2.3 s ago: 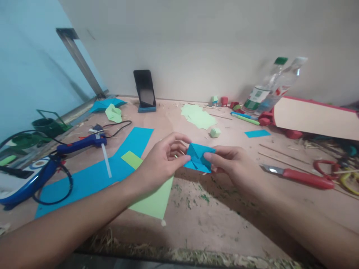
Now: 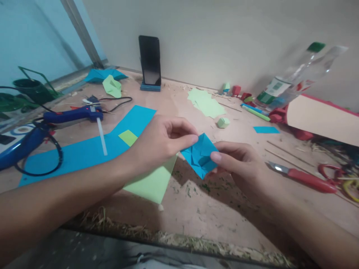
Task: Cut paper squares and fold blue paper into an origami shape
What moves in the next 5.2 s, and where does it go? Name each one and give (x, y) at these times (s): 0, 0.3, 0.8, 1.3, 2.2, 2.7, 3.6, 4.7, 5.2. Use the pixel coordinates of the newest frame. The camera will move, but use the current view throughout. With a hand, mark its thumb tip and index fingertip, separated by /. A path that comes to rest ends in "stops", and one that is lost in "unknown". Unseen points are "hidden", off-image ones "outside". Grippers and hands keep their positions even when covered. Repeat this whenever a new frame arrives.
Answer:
small blue folded origami paper: (201, 155) (202, 157) (204, 152) (204, 155) (205, 158) (206, 154) (206, 157) stops
left hand: (200, 138)/(199, 141) (200, 144)/(199, 146) (198, 142)/(199, 140) (204, 139)/(200, 143) (203, 151)/(204, 147) (203, 146)/(202, 144) (210, 154)/(218, 139) (207, 151)/(212, 152) (204, 152)/(215, 152)
right hand: (207, 155)/(198, 153) (203, 157)/(202, 159) (207, 150)/(202, 142) (205, 151)/(203, 144) (204, 153)/(201, 151) (207, 152)/(205, 146) (204, 155)/(201, 157) (215, 151)/(216, 150) (217, 151)/(216, 149)

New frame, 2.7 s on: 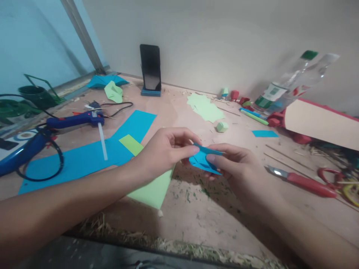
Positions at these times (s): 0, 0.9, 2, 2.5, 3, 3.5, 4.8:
left hand: (201, 150)/(201, 149) (208, 159)/(215, 144) (205, 156)/(210, 157) (202, 157)/(213, 157) (204, 156)/(213, 156) (204, 158)/(214, 159) (208, 158)/(214, 160)
right hand: (205, 157)/(204, 151) (203, 160)/(200, 162) (214, 156)/(214, 155) (215, 156)/(214, 154) (213, 158)/(214, 154) (212, 159)/(216, 155) (209, 163)/(211, 158)

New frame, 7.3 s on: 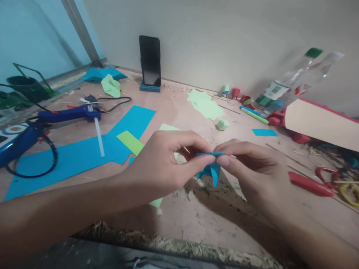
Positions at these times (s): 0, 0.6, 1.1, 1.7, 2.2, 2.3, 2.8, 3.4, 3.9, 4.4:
small blue folded origami paper: (211, 167) (204, 159) (201, 154) (202, 155) (198, 170) (196, 171) (207, 161) (207, 154) (206, 162) (207, 162)
left hand: (212, 157)/(215, 161) (208, 148)/(208, 153) (206, 143)/(202, 147) (205, 142)/(202, 147) (206, 155)/(205, 157) (208, 157)/(204, 164) (203, 157)/(213, 140) (204, 139)/(199, 154) (210, 154)/(207, 155) (209, 149)/(204, 155)
right hand: (215, 159)/(218, 160) (201, 165)/(202, 172) (199, 166)/(206, 174) (202, 161)/(206, 178) (200, 169)/(201, 183) (201, 170)/(203, 186) (207, 157)/(212, 172) (206, 163)/(206, 164) (207, 155)/(216, 171) (209, 160)/(216, 172)

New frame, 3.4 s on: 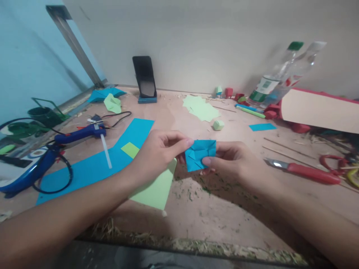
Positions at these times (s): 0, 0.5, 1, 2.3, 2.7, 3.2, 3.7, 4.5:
small blue folded origami paper: (200, 155) (200, 162) (200, 162) (200, 153) (200, 161) (202, 165) (202, 168) (200, 159)
left hand: (196, 141)/(193, 155) (203, 154)/(201, 156) (201, 150)/(197, 156) (200, 151)/(188, 163) (201, 149)/(195, 157) (202, 155)/(199, 162) (201, 158)/(200, 164) (200, 149)/(196, 156)
right hand: (198, 163)/(201, 164) (201, 156)/(211, 169) (201, 160)/(210, 170) (203, 156)/(210, 165) (202, 154)/(209, 166) (202, 155)/(202, 163) (202, 157)/(201, 165) (200, 156)/(205, 167)

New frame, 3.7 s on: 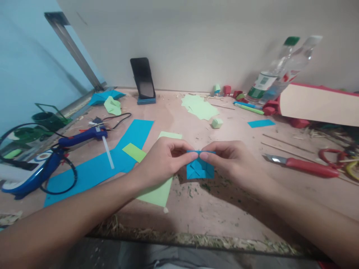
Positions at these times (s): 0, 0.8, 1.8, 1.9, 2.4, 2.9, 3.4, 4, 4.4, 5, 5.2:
small blue folded origami paper: (200, 165) (198, 156) (201, 156) (200, 157) (201, 154) (199, 150) (200, 152) (195, 141) (193, 140) (193, 143) (191, 137)
left hand: (199, 155)/(198, 161) (198, 147)/(194, 153) (191, 153)/(190, 148) (189, 154)/(191, 147) (192, 150)/(191, 155) (184, 141)/(181, 143) (194, 147)/(192, 135) (194, 143)/(193, 139) (193, 144)/(189, 132) (193, 144)/(190, 135) (189, 139)/(186, 129)
right hand: (200, 154)/(200, 162) (198, 153)/(204, 164) (199, 152)/(204, 164) (198, 152)/(204, 164) (199, 149)/(206, 162) (200, 146)/(209, 159) (200, 148)/(210, 161) (212, 139)/(212, 141) (207, 144)/(204, 146) (207, 145)/(211, 149) (212, 141)/(215, 146)

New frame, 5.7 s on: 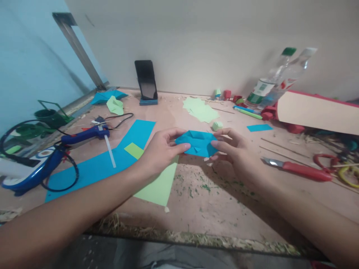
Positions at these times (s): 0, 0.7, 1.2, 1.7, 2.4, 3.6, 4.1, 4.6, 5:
small blue folded origami paper: (197, 143) (200, 151) (198, 155) (200, 161) (199, 156) (204, 152) (200, 158) stops
left hand: (195, 146)/(193, 137) (195, 144)/(197, 141) (196, 149)/(199, 144) (198, 151)/(195, 160) (196, 146)/(191, 154) (201, 153)/(191, 152) (198, 148)/(199, 152) (199, 147)/(199, 146) (202, 147)/(203, 151)
right hand: (209, 141)/(215, 138) (209, 146)/(204, 142) (202, 149)/(206, 148) (201, 154)/(201, 159) (204, 150)/(203, 154) (204, 146)/(204, 153) (202, 156)/(203, 158) (205, 151)/(201, 151) (205, 149)/(202, 149)

